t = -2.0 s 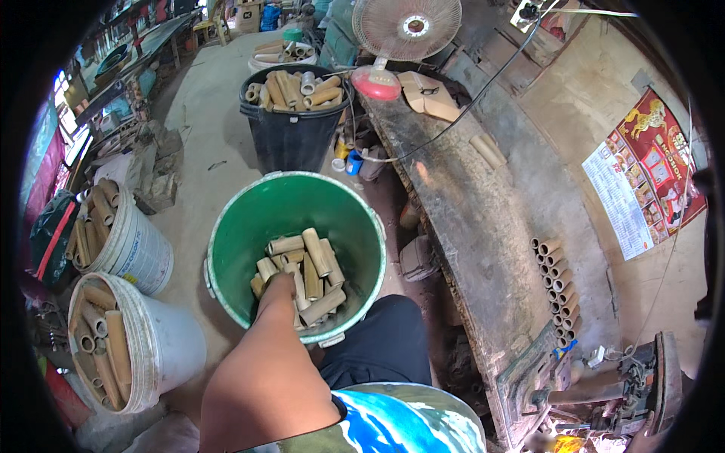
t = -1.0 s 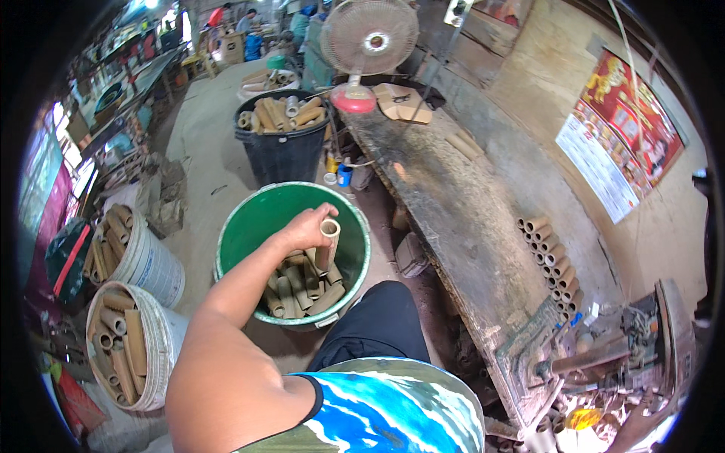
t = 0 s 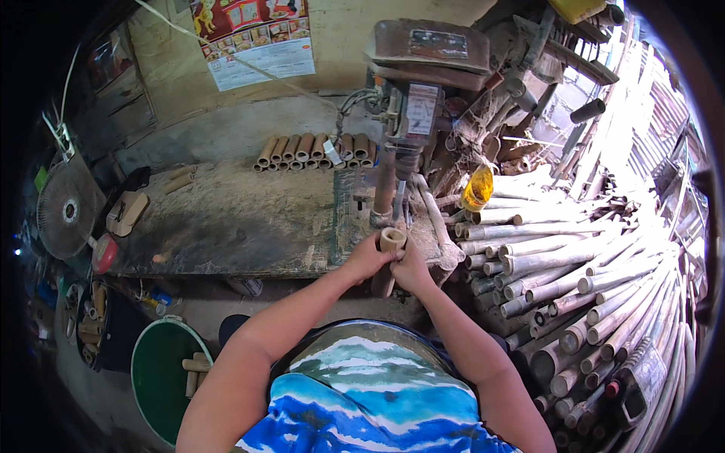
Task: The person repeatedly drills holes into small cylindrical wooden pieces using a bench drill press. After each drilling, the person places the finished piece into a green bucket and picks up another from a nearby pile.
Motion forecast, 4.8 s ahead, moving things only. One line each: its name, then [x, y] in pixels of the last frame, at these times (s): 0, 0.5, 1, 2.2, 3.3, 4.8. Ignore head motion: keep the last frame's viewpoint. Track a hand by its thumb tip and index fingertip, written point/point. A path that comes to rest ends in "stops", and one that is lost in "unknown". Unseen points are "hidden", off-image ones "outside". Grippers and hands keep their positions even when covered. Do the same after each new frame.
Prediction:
short tan bamboo tube: [392, 242] [393, 220] [402, 213] [402, 215] [398, 215] [392, 195]
left hand: [402, 256]/[394, 235] [401, 232]/[392, 203] [410, 219]/[399, 192] [408, 222]/[396, 191] [403, 226]/[399, 191] [396, 203]/[391, 176]
right hand: [393, 259]/[398, 235] [397, 234]/[401, 212] [407, 224]/[412, 204] [402, 227]/[409, 206] [402, 233]/[406, 206] [395, 206]/[404, 193]

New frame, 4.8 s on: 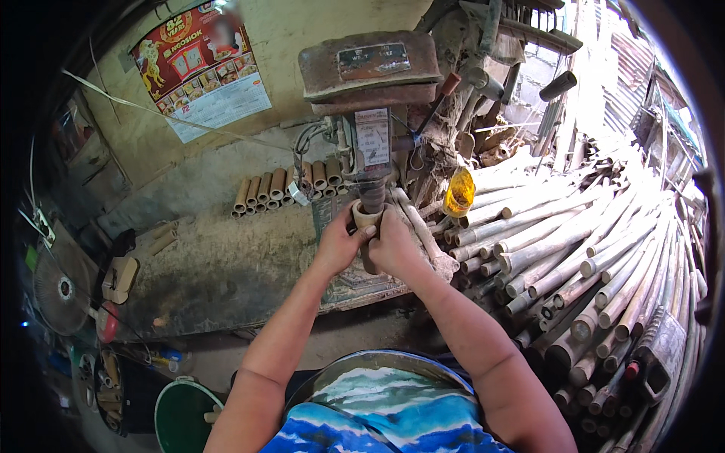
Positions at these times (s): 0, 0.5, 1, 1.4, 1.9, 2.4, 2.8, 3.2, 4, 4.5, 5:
short tan bamboo tube: [368, 224] [373, 233] [373, 226] [371, 241] [378, 240] [359, 238] [375, 244] [363, 257] [383, 276] [367, 256] [369, 241]
left hand: [374, 232]/[363, 204] [380, 242]/[369, 212] [379, 226]/[371, 201] [378, 248]/[368, 220] [378, 247]/[372, 222] [365, 247]/[357, 219] [378, 253]/[371, 227] [369, 265]/[360, 237] [383, 284]/[365, 263] [378, 265]/[362, 237] [378, 249]/[360, 220]
right hand: [373, 236]/[380, 220] [377, 247]/[384, 225] [379, 232]/[386, 216] [375, 256]/[380, 230] [381, 250]/[385, 230] [367, 252]/[371, 232] [378, 258]/[380, 233] [365, 270]/[370, 249] [384, 297]/[379, 272] [373, 270]/[372, 246] [374, 254]/[372, 232]

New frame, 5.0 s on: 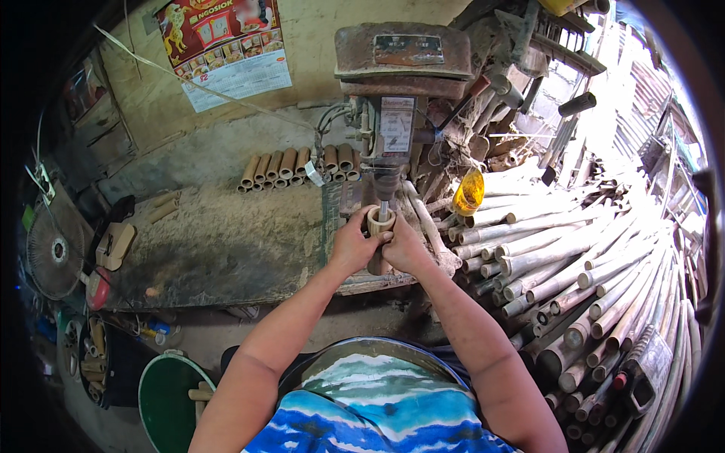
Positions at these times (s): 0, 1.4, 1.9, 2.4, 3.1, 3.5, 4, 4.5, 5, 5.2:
short tan bamboo tube: [381, 228] [388, 218] [377, 226] [383, 211] [376, 217] [389, 211] [373, 217] [390, 218] [372, 221] [382, 219]
left hand: [389, 236]/[374, 206] [391, 227]/[379, 200] [382, 236]/[373, 206] [388, 213]/[379, 190] [383, 226]/[376, 197] [392, 217]/[388, 191] [382, 226]/[374, 196] [395, 223]/[386, 194] [379, 232]/[373, 201] [388, 227]/[381, 198]
right hand: [385, 240]/[385, 219] [390, 232]/[396, 213] [381, 242]/[387, 218] [386, 219]/[395, 194] [382, 229]/[389, 210] [393, 221]/[402, 194] [381, 234]/[386, 213] [395, 229]/[402, 209] [379, 237]/[384, 218] [386, 231]/[394, 213]

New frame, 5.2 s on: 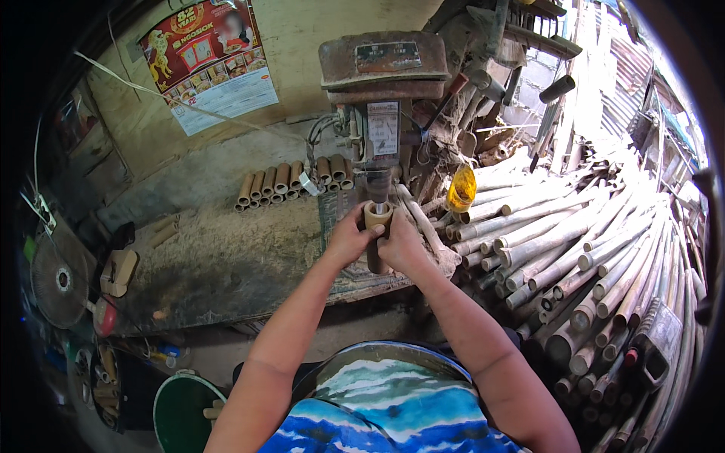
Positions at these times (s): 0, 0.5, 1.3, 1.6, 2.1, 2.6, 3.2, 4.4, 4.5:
short tan bamboo tube: [377, 223] [370, 233] [366, 230] [380, 229] [365, 233] [369, 254] [394, 290] [345, 273] [350, 276]
left hand: [384, 230]/[374, 203] [381, 245]/[370, 213] [373, 241]/[360, 210] [386, 237]/[372, 207] [373, 239]/[361, 213] [374, 263]/[365, 237] [382, 315]/[364, 276] [359, 293]/[339, 265] [363, 296]/[343, 269]
right hand: [382, 235]/[388, 217] [379, 249]/[384, 227] [376, 247]/[377, 225] [379, 240]/[384, 218] [369, 245]/[376, 225] [375, 270]/[376, 249] [387, 308]/[390, 274] [408, 303]/[403, 289] [402, 304]/[398, 288]

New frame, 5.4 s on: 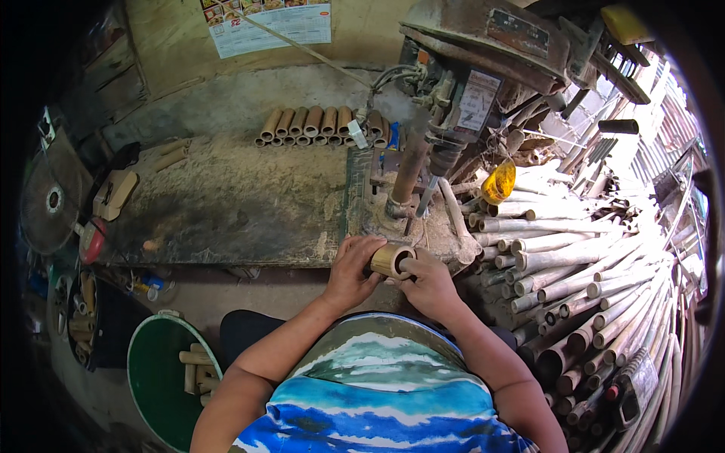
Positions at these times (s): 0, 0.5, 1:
short tan bamboo tube: [392, 260] [349, 227] [290, 187]
left hand: [381, 273]/[385, 240] [364, 249]/[350, 232] [294, 196]/[294, 195]
right hand: [399, 284]/[398, 265] [435, 250]/[460, 225] [563, 61]/[613, 41]

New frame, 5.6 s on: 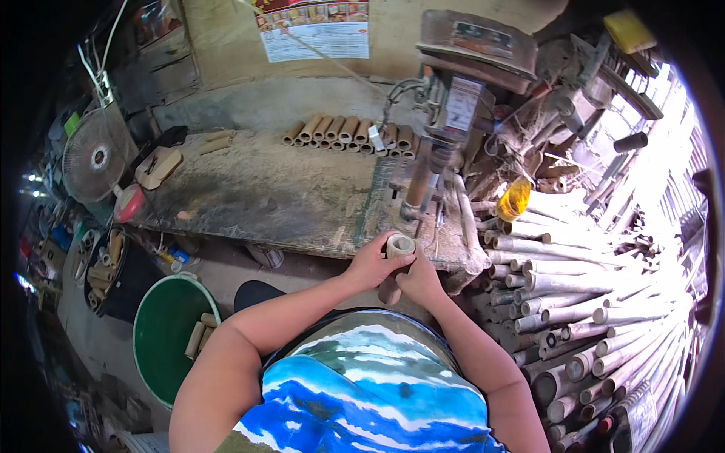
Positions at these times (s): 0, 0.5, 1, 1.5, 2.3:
short pale bamboo tube: [399, 250] [424, 209] [427, 198] [410, 207] [428, 205]
left hand: [409, 259]/[400, 239] [431, 224]/[425, 194] [433, 215]/[424, 184] [413, 216]/[407, 187] [434, 215]/[428, 186]
right hand: [396, 271]/[408, 243] [426, 227]/[433, 203] [430, 217]/[435, 199] [411, 220]/[419, 205] [429, 219]/[438, 198]

